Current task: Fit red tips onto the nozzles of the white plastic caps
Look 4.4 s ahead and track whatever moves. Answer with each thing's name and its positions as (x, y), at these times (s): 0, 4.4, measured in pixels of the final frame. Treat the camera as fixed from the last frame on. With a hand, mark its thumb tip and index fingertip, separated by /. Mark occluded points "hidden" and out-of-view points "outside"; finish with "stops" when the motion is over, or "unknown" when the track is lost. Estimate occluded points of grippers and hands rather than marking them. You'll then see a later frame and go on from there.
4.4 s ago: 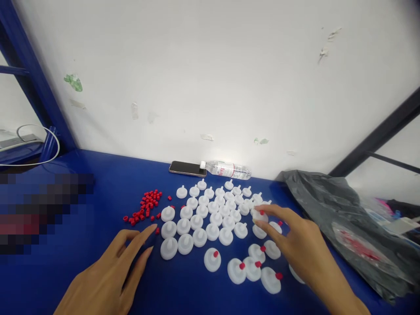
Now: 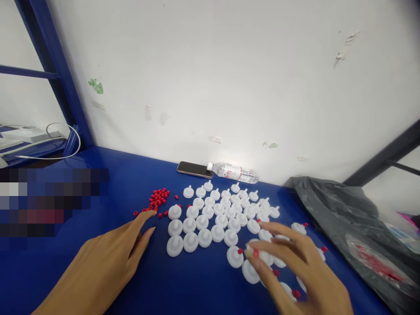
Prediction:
left hand: (149, 229)/(153, 215) (140, 227)/(142, 221)
right hand: (258, 249)/(255, 242) (235, 249)/(228, 244)

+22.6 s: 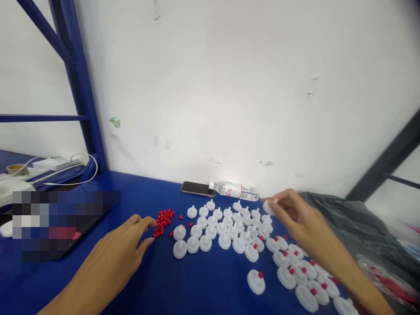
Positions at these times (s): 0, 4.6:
left hand: (148, 236)/(154, 228) (168, 231)/(167, 235)
right hand: (270, 204)/(271, 207) (272, 216)/(271, 221)

